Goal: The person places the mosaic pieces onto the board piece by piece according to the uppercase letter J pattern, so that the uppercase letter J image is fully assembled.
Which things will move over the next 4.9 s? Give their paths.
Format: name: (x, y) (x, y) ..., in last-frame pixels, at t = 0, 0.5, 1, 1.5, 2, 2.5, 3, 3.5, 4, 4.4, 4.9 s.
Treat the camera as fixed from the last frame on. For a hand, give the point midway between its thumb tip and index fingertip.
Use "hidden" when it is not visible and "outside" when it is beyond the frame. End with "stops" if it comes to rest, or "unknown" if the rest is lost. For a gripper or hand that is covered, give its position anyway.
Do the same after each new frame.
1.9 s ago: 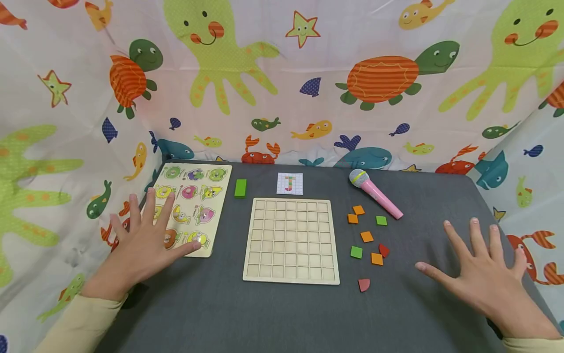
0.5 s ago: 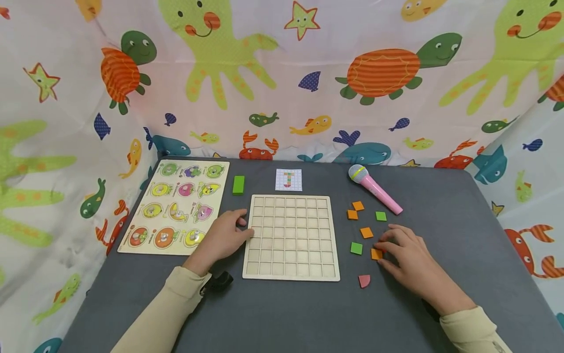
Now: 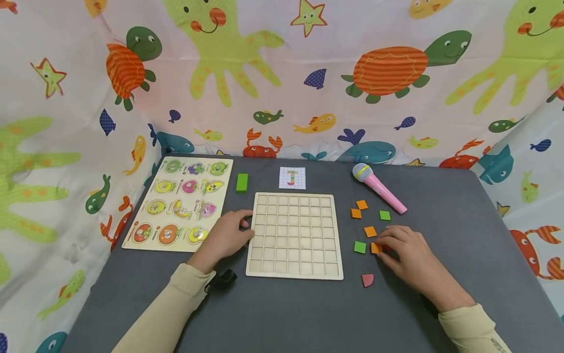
orange square tile: (375, 248) (333, 222) (289, 205) (283, 209) stops
right hand: (376, 249) (336, 222) (292, 206) (285, 208) (285, 208) (285, 209) (286, 208) (304, 207) (366, 226) (369, 230) (371, 231)

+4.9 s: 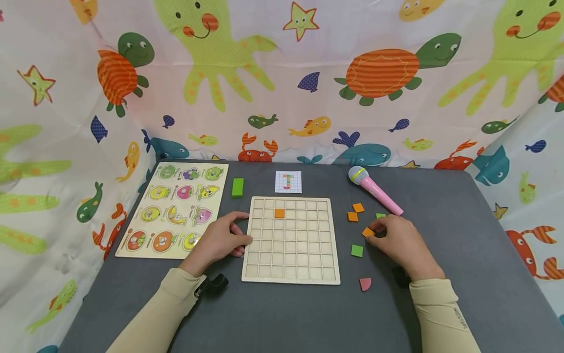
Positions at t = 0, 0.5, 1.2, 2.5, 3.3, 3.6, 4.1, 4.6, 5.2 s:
orange square tile: (368, 232) (368, 232) (329, 216) (300, 213) stops
right hand: (367, 233) (368, 234) (332, 218) (304, 214) (304, 213) (303, 212) (317, 211) (366, 224) (378, 218)

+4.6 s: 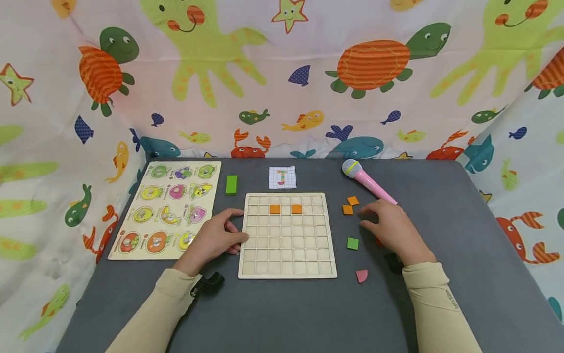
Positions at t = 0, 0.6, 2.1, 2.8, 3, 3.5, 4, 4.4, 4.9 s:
green square tile: (375, 210) (375, 210) (293, 205) (285, 207) stops
right hand: (361, 217) (372, 211) (295, 205) (287, 208) (287, 208) (286, 209) (287, 209) (291, 206) (342, 207)

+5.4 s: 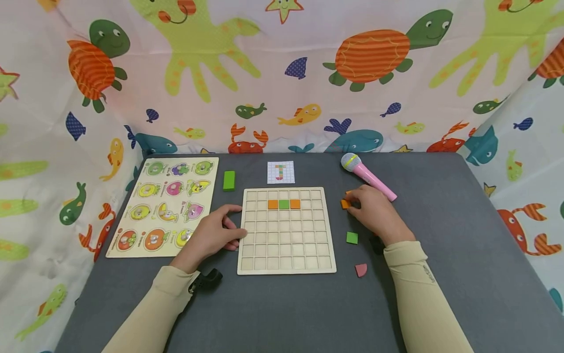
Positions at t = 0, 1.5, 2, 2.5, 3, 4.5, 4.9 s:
orange square tile: (345, 204) (285, 210) (284, 213) stops
right hand: (347, 204) (287, 211) (287, 213) unknown

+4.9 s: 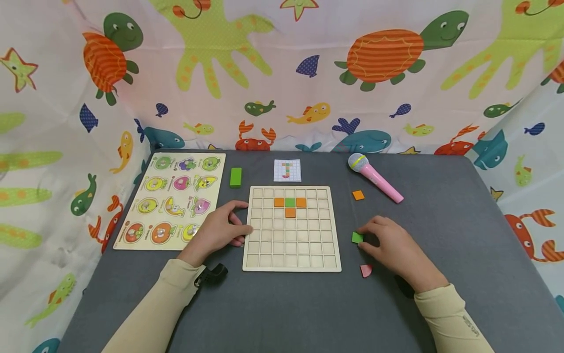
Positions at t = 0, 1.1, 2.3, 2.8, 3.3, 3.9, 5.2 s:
green square tile: (357, 237) (297, 215) (289, 223) stops
right hand: (359, 238) (302, 217) (294, 223) (293, 223) (294, 222) (307, 213) (359, 197)

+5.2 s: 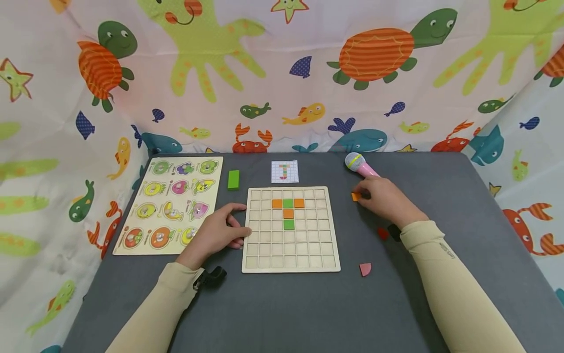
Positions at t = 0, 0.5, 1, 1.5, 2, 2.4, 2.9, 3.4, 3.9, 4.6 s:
orange square tile: (355, 196) (331, 207) (297, 227) (287, 235) stops
right hand: (356, 196) (333, 207) (299, 227) (292, 235) (291, 235) (290, 235) (290, 235) (291, 237) (315, 222) (359, 264)

